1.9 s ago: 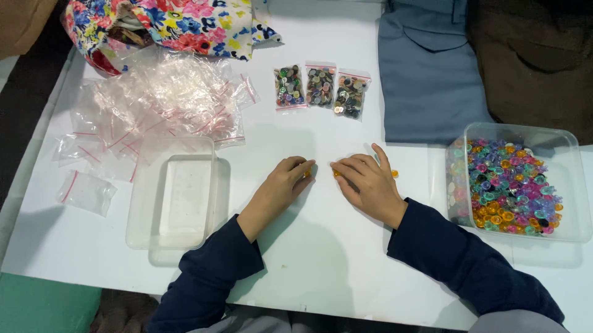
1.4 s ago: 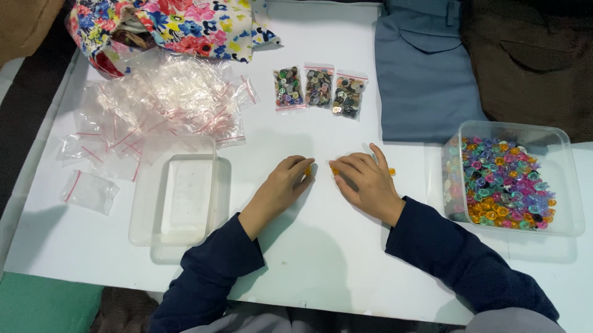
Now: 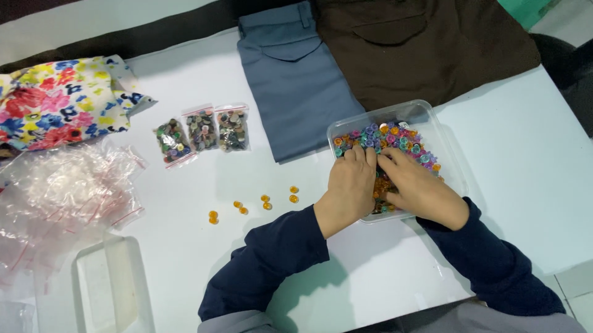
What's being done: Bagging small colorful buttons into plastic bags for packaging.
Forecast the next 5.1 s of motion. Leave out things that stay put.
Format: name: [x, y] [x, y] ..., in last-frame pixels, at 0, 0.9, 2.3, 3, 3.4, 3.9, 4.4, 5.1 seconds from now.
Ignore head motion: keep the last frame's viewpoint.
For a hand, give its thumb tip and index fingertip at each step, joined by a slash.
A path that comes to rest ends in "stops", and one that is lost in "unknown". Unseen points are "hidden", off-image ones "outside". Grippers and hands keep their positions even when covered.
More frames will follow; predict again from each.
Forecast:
orange button: hidden hidden hidden hidden hidden [209, 195] [202, 215] hidden
orange button: hidden hidden hidden hidden hidden [301, 208] [200, 219] [183, 225]
left hand: [367, 198]/[364, 160] [374, 204]/[374, 176] [375, 187]/[373, 183] [369, 166]/[380, 153] [356, 168]/[362, 158] [206, 208]/[206, 195] [197, 224]/[193, 219] [177, 228]/[173, 217]
right hand: [389, 195]/[375, 158] [381, 198]/[374, 162] [396, 162]/[381, 150] [388, 163]/[394, 166] [395, 156]/[385, 143] [308, 211]/[296, 207] [196, 224]/[191, 217] [181, 222]/[175, 213]

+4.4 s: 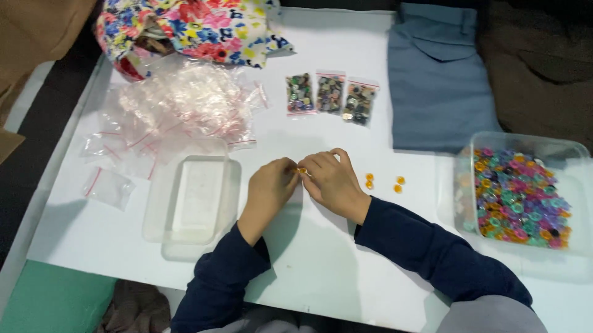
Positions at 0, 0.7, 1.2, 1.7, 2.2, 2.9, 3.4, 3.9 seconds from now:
small clear zip bag with red seal: [238, 135] [238, 135] [250, 134] [285, 145] [310, 170] [310, 177] [311, 181] [307, 177]
orange button: [299, 170] hidden hidden hidden hidden hidden hidden [284, 168]
orange button: [306, 172] [291, 171] stops
left hand: [298, 176]/[295, 170] [283, 172]/[281, 161] [264, 155]/[261, 136] [289, 155]/[280, 130] [319, 175]/[305, 149] [317, 174]/[305, 173] [317, 182]/[304, 170] [303, 164]/[330, 168]
right hand: [303, 175]/[301, 167] [293, 168]/[288, 157] [269, 159]/[264, 139] [296, 152]/[282, 117] [321, 171]/[304, 140] [319, 169]/[317, 160] [316, 177]/[316, 173] [318, 173]/[319, 169]

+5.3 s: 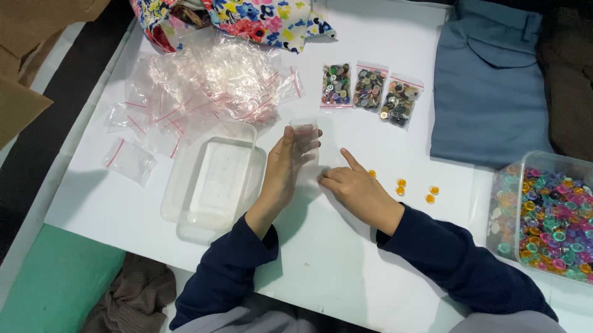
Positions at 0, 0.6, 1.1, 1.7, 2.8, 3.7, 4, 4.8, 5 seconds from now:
small clear zip bag with red seal: [305, 144] [333, 180] [315, 157] [339, 178] [336, 176] [337, 171] [347, 176] [360, 178] [359, 178]
pair of orange buttons: [372, 175] [372, 175] [372, 175] [372, 175] [376, 162] hidden hidden hidden hidden
orange button: hidden [345, 163] [315, 174] [330, 193] hidden hidden hidden hidden hidden
orange button: hidden [350, 162] [320, 171] [335, 191] hidden hidden hidden hidden hidden
left hand: [287, 127]/[314, 129] [336, 160]/[352, 158] [293, 127]/[324, 131] [339, 158]/[357, 162] [328, 147]/[354, 157] [325, 146]/[352, 152] [339, 149]/[363, 160] [346, 149]/[376, 159] [344, 147]/[373, 159]
right hand: [330, 183]/[323, 181] [349, 168]/[342, 156] [346, 182]/[332, 173] [368, 161]/[363, 147] [372, 166]/[368, 150] [396, 197]/[396, 181] [397, 203]/[385, 190] [426, 200]/[431, 187] [423, 209]/[418, 197]

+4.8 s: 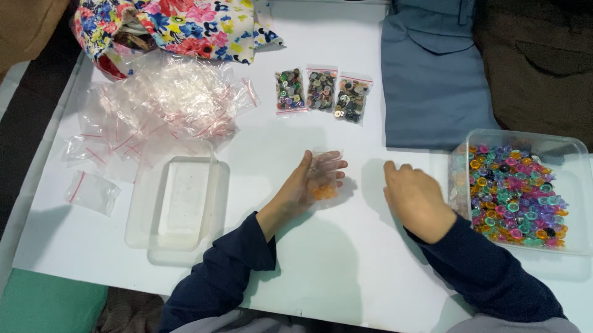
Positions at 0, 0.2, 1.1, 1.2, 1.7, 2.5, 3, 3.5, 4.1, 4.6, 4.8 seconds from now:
small clear zip bag with red seal: [324, 176] [323, 176] [330, 181] [325, 171] [345, 152] [343, 154] [345, 162] [346, 156] [350, 154] [349, 152] [339, 153]
left hand: [306, 149]/[339, 155] [303, 148]/[336, 156] [318, 160]/[351, 167] [300, 153]/[340, 159] [332, 176]/[333, 161] [336, 175]/[332, 162] [338, 180]/[333, 160] [345, 180]/[341, 168] [340, 177]/[337, 169] [338, 175]/[335, 169] [331, 171]/[328, 167]
right hand: [391, 189]/[394, 175] [390, 198]/[385, 187] [347, 168]/[344, 149] [339, 173]/[343, 141] [340, 167]/[342, 159] [339, 172]/[338, 166] [337, 171]/[333, 162] [342, 172]/[340, 163] [340, 170]/[333, 170] [340, 176]/[336, 173] [346, 165]/[335, 159]

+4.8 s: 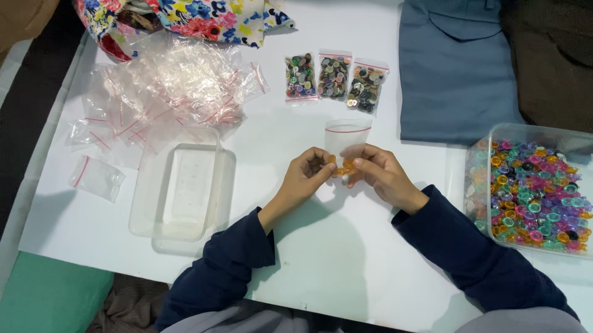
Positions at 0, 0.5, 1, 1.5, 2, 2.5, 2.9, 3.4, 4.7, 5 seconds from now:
small clear zip bag with red seal: [346, 148] [346, 139] [357, 148] [355, 146] [348, 152] [334, 150] [333, 151] [340, 154] [342, 150] [345, 157]
left hand: [337, 166]/[334, 162] [332, 161]/[332, 155] [341, 168]/[335, 153] [340, 173]/[339, 164] [346, 176]/[344, 155] [343, 174]/[338, 160] [342, 177]/[340, 166] [342, 173]/[341, 163] [339, 166]/[335, 159] [340, 171]/[335, 166]
right hand: [353, 161]/[342, 154] [354, 158]/[345, 150] [353, 157]/[343, 148] [348, 164]/[344, 157] [351, 162]/[348, 150] [344, 172]/[343, 159] [341, 176]/[337, 165] [349, 169]/[345, 161] [350, 159]/[347, 153] [340, 172]/[342, 165]

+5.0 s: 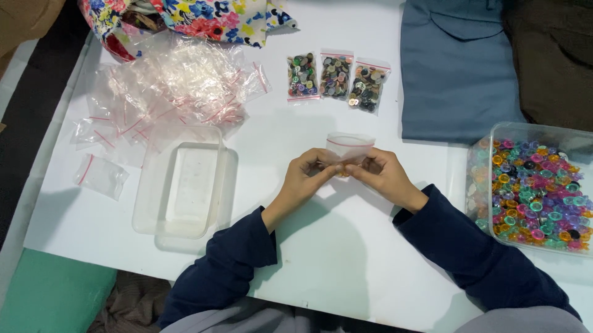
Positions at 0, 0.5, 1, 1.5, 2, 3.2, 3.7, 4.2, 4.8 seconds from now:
small clear zip bag with red seal: [347, 154] [354, 146] [355, 148] [349, 153] [343, 167] [339, 181] [276, 187] [191, 162] [214, 159]
left hand: [342, 169]/[337, 164] [343, 169]/[340, 160] [341, 163]/[337, 163] [340, 167]/[335, 167] [338, 171]/[333, 162] [330, 161]/[330, 180] [276, 190]/[278, 184] [195, 167]/[188, 173] [221, 178]/[212, 157]
right hand: [343, 170]/[344, 162] [346, 164]/[345, 162] [347, 162]/[345, 158] [345, 166]/[345, 165] [343, 168]/[345, 173] [353, 160]/[345, 167] [288, 176]/[284, 176] [190, 143]/[180, 144] [220, 139]/[209, 139]

